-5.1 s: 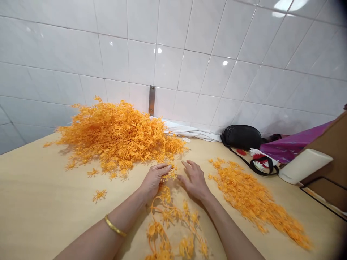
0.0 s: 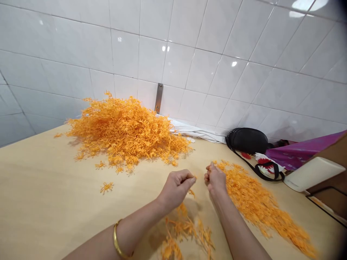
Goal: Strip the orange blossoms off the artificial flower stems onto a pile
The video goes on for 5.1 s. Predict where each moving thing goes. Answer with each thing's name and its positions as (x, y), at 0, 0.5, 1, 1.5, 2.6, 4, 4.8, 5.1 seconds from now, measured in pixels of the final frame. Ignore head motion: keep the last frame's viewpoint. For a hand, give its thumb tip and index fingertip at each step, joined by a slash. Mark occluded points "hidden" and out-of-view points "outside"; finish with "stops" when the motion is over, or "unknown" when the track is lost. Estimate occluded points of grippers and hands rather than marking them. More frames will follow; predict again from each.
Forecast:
orange artificial flower stem: (183, 228) (182, 214) (182, 213) (182, 216) (176, 218) (172, 222) (177, 221) (166, 221)
left hand: (191, 175)/(189, 182) (181, 169)/(181, 171) (180, 172)/(180, 172) (182, 176)/(180, 179) (181, 172)/(179, 176) (172, 166)/(174, 166) (178, 179)/(177, 167) (178, 182)/(183, 170)
right hand: (206, 159)/(203, 168) (186, 164)/(186, 171) (187, 163)/(185, 169) unknown

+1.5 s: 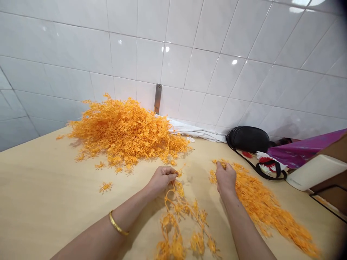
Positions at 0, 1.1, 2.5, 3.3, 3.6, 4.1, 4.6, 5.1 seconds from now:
orange artificial flower stem: (180, 215) (174, 217) (171, 222) (175, 220) (164, 220) (165, 217) stops
left hand: (180, 176)/(178, 179) (179, 171)/(177, 176) (170, 166)/(172, 166) (176, 179)/(176, 166) (176, 182)/(181, 169) (179, 177)/(175, 162) (182, 176)/(183, 177) (184, 180)/(186, 181)

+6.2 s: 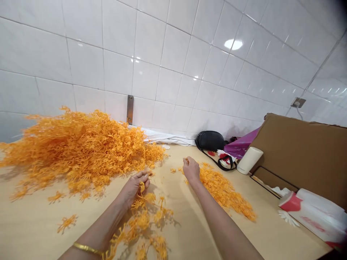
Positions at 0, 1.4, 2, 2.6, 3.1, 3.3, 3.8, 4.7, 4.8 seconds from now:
orange artificial flower stem: (142, 220) (152, 222) (151, 223) (153, 227) (153, 227) (148, 221) (148, 222) (147, 219) (147, 217)
left hand: (152, 176)/(152, 176) (154, 177)/(149, 173) (158, 186)/(159, 180) (163, 192)/(158, 194) (160, 191)/(160, 191) (153, 176)/(155, 180) (144, 167)/(156, 178) (157, 179)/(156, 181) (155, 175)/(152, 177)
right hand: (186, 160)/(184, 164) (164, 171)/(165, 175) (161, 176)/(162, 176) (160, 179)/(162, 181) (183, 165)/(182, 167) (181, 169)/(181, 169) (162, 178)/(161, 183) (171, 169)/(172, 175) (172, 169)/(173, 174)

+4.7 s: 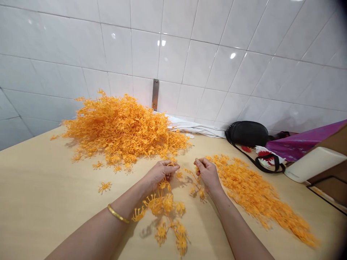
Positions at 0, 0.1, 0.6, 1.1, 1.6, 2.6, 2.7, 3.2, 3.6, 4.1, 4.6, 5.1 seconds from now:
orange artificial flower stem: (168, 203) (169, 201) (179, 206) (174, 204) (174, 210) (180, 209) (181, 209) (177, 210) (177, 211) (177, 211) (176, 215) (176, 216)
left hand: (180, 167)/(179, 169) (178, 163)/(174, 164) (183, 178)/(191, 171) (175, 164)/(173, 168) (179, 166)/(177, 166) (183, 168)/(186, 173) (184, 169)/(187, 175) (180, 170)/(184, 170) (177, 173)/(180, 177) (179, 172)/(178, 176) (175, 165)/(172, 167) (178, 174)/(177, 175)
right hand: (195, 159)/(196, 165) (197, 159)/(197, 165) (191, 160)/(190, 166) (195, 157)/(189, 161) (178, 169)/(176, 163) (192, 165)/(192, 168) (193, 165)/(193, 168) (210, 165)/(209, 158) (200, 159)/(202, 169) (181, 171)/(179, 169) (182, 174)/(180, 172) (182, 167)/(181, 173)

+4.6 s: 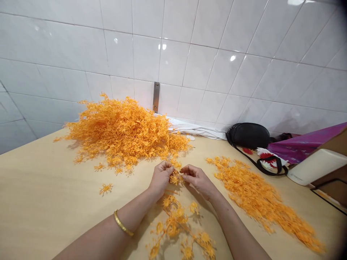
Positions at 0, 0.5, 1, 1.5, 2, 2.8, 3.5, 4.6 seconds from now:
orange artificial flower stem: (177, 217) (177, 218) (172, 225) (170, 227) (170, 234) (166, 227) (165, 227) (170, 240)
left hand: (176, 166)/(173, 169) (179, 176)/(177, 177) (182, 177)/(178, 178) (184, 176)/(183, 175) (184, 175)/(182, 177) (184, 174)/(179, 175) (179, 167)/(177, 170) (184, 169)/(180, 174)
right hand: (182, 176)/(180, 174) (183, 169)/(182, 174) (209, 159)/(207, 160) (185, 173)/(184, 168) (201, 159)/(203, 164) (183, 171)/(186, 177) (189, 164)/(186, 165) (206, 161)/(205, 167)

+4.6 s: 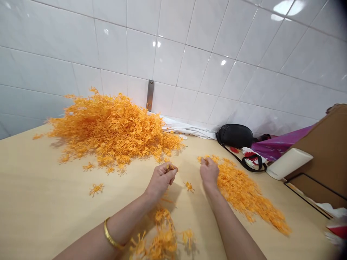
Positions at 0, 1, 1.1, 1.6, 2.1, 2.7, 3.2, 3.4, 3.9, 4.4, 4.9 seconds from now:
orange artificial flower stem: (164, 235) (171, 225) (178, 221) (183, 215) (182, 215) (170, 224) (170, 215) (171, 214) (175, 211) (182, 203) (176, 193)
left hand: (179, 167)/(174, 172) (172, 162)/(172, 167) (176, 168)/(173, 170) (181, 171)/(176, 175) (177, 172)/(175, 172) (179, 174)/(175, 182) (173, 166)/(170, 175) (171, 164)/(170, 173) (171, 163)/(175, 164) (174, 164)/(176, 172) (176, 167)/(175, 168)
right hand: (198, 159)/(197, 165) (177, 166)/(178, 172) (178, 165)/(179, 171) (179, 164)/(179, 169) (178, 165)/(177, 171) unknown

